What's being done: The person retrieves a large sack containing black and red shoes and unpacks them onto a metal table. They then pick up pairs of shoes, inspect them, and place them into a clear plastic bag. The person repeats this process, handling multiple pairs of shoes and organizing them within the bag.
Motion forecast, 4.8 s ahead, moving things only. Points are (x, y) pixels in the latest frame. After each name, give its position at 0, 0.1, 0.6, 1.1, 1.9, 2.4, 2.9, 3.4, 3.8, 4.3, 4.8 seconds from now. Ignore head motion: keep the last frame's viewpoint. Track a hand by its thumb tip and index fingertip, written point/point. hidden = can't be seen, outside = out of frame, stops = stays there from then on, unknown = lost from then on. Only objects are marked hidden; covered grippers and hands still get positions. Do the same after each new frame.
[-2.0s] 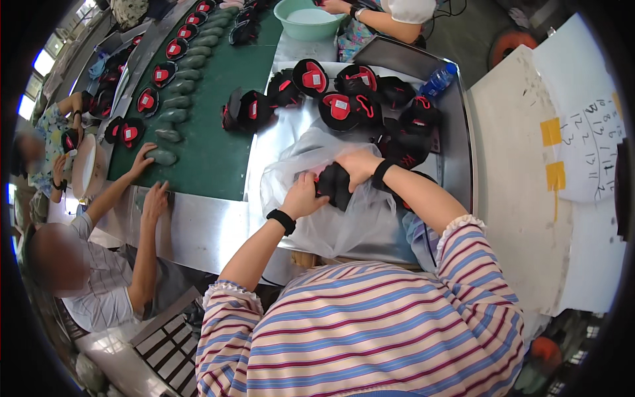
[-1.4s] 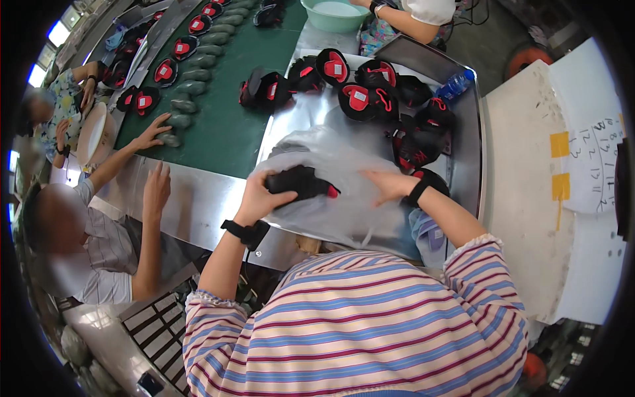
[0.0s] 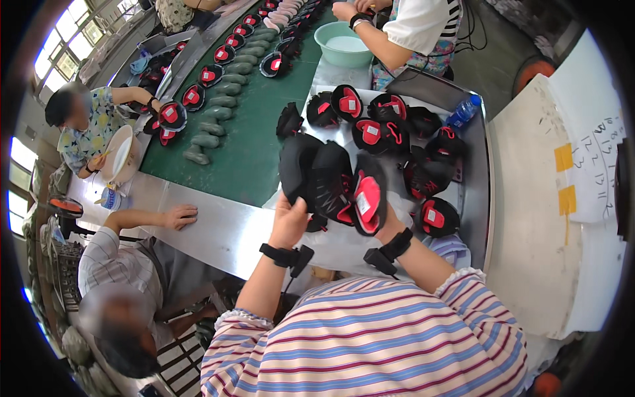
clear plastic bag: (337, 240) (337, 240) (337, 240) (350, 223) (337, 238) (337, 238) (337, 238) (327, 230) (322, 225) (322, 244) (326, 264)
black and red shoe upper: (316, 177) (292, 162) (352, 160) (366, 172) (287, 190) (291, 149) (314, 162) stops
stack of black and red shoe uppers: (368, 197) (389, 184) (414, 161) (424, 191) (357, 171) (361, 163) (348, 187) (372, 170) stops
small black and red shoe upper: hidden hidden hidden hidden hidden hidden hidden (219, 175) (146, 137) (155, 147) (155, 147)
left hand: (301, 199)/(299, 178) (276, 181)/(275, 166) (324, 158)/(329, 153) (340, 219)/(342, 215) (288, 224)/(291, 198) (293, 165)/(293, 151) (331, 200)/(336, 188) (208, 169)/(211, 172) (247, 161)/(240, 147) (258, 218)/(262, 210) (302, 259)/(292, 242)
right hand: (374, 192)/(357, 186) (389, 189)/(373, 183) (404, 164)/(384, 155) (436, 176)/(417, 178) (366, 172)/(352, 172) (371, 170)/(377, 166) (357, 200)/(363, 186) (359, 273)/(357, 267) (357, 232)/(358, 225) (365, 266)/(360, 263) (332, 301)/(322, 287)

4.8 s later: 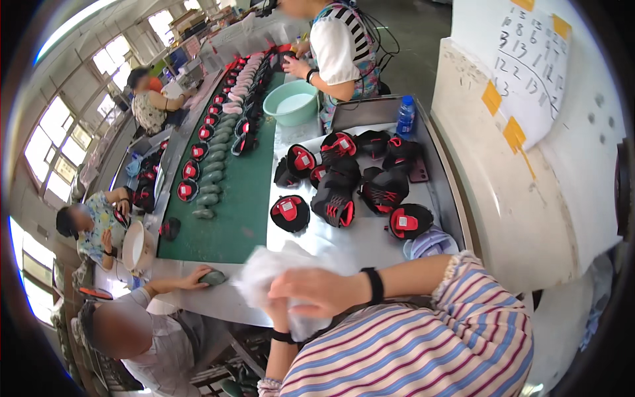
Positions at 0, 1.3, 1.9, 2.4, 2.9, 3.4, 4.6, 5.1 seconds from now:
black and red shoe upper: (410, 221) (410, 221) (410, 221) (410, 221) (410, 221) (410, 221) (410, 221) (383, 207)
large stuffed white plastic bag: hidden (561, 352) (586, 323) (579, 324) (574, 306) (577, 322) stops
left hand: (284, 289)/(275, 279) (482, 376)/(495, 373) (516, 366)/(538, 350) (541, 326)/(555, 310) (519, 374)/(538, 359) outside/(478, 384) outside/(353, 395) (341, 378)/(334, 371)
right hand: (296, 309)/(275, 295) (510, 382)/(521, 373) (582, 308)/(596, 299) (557, 316)/(577, 299) (561, 302)/(572, 286) (541, 359)/(547, 340) (418, 220)/(409, 193) (394, 205)/(383, 204)

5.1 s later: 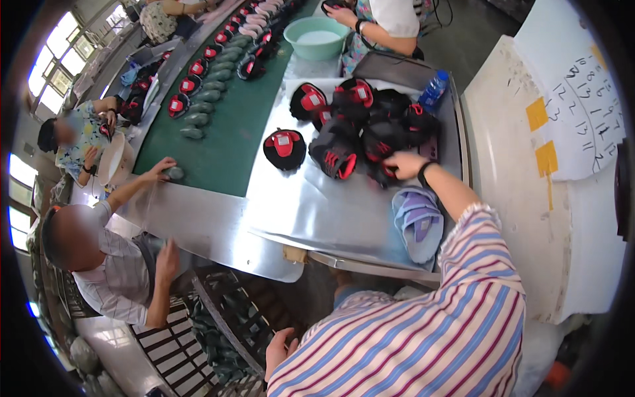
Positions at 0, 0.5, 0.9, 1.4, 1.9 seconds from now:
black and red shoe upper: (385, 171) (369, 163) (363, 164) stops
left hand: (297, 341)/(292, 331) (312, 322)/(311, 309) (313, 322)/(315, 309) (309, 335)/(307, 323) (296, 353)/(290, 343)
right hand: (395, 173)/(385, 168) (384, 165)/(372, 152) (370, 140)/(367, 122) (408, 226)/(409, 197) (401, 214)/(404, 199)

